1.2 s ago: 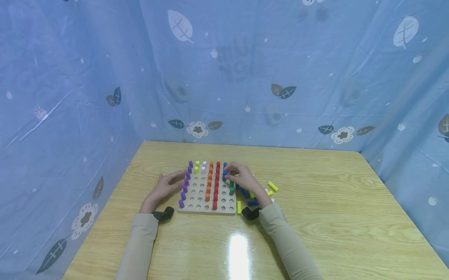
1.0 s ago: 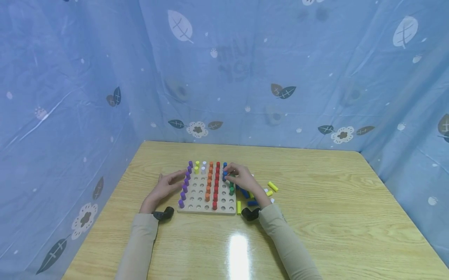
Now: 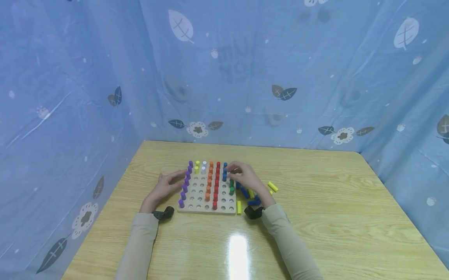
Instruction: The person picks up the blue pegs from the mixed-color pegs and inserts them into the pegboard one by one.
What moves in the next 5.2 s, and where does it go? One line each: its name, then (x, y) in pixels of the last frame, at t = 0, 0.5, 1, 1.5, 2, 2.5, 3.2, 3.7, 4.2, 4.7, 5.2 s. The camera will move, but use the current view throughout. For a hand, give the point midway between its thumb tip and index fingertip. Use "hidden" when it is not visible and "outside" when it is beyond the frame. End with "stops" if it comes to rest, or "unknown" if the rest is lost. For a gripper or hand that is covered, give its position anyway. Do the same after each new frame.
blue peg: (239, 185) (239, 185) (239, 185) (239, 185) (239, 185) (238, 183) (238, 182) (241, 176) (241, 173) (237, 173) (231, 175)
right hand: (228, 173) (235, 169) (240, 171) (240, 177) (240, 181) (239, 183) (238, 181) (241, 173) (241, 171) (236, 171) (230, 173)

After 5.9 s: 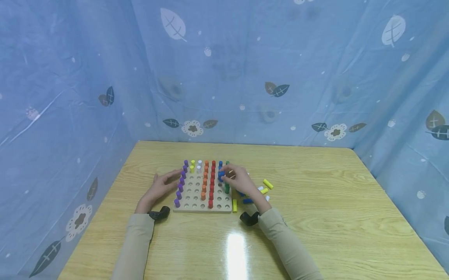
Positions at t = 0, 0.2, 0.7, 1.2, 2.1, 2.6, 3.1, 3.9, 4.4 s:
right hand: (221, 176) (221, 177) (219, 180) (219, 181) (228, 173) (234, 174) (238, 179) (238, 189) (238, 191)

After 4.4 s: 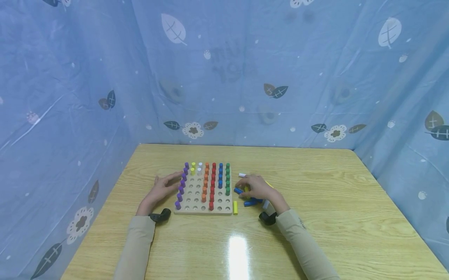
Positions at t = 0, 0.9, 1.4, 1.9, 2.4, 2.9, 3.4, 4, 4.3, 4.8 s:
blue peg: (239, 191) (238, 184) (238, 178) (235, 174) (231, 176) (227, 177) (222, 177) (219, 184) stops
right hand: (238, 193) (239, 186) (238, 180) (236, 176) (231, 177) (227, 178) (223, 179) (220, 185) (220, 188) (219, 189)

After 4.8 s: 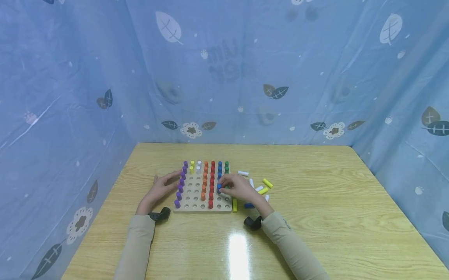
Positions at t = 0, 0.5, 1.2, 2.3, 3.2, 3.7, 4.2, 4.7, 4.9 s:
right hand: (220, 190) (220, 189) (228, 182) (241, 187) (251, 196) stops

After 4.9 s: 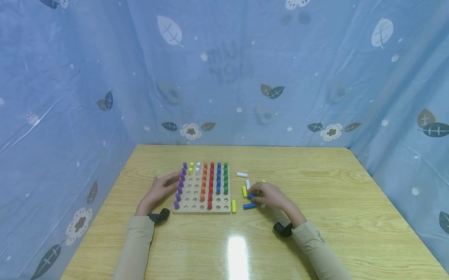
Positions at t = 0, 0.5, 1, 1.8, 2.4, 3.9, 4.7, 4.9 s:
blue peg: (252, 198) (249, 193) (242, 188) (232, 188) (225, 190) (218, 197) stops
right hand: (251, 198) (248, 194) (243, 189) (232, 190) (225, 192) (218, 198) (221, 198) (224, 196)

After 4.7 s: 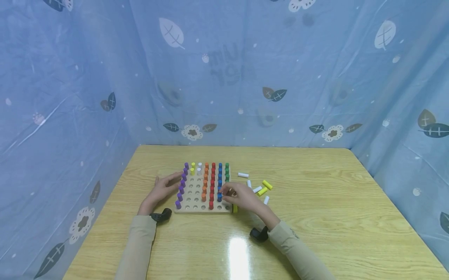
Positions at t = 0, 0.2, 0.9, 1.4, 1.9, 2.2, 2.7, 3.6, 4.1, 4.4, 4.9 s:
blue peg: (249, 206) (249, 206) (249, 206) (249, 206) (249, 206) (249, 206) (249, 206) (244, 203) (238, 198) (235, 198) (231, 198)
right hand: (222, 197) (225, 196) (234, 196) (240, 200) (244, 204) (247, 206) (248, 210) (244, 206) (238, 202) (235, 201) (231, 201)

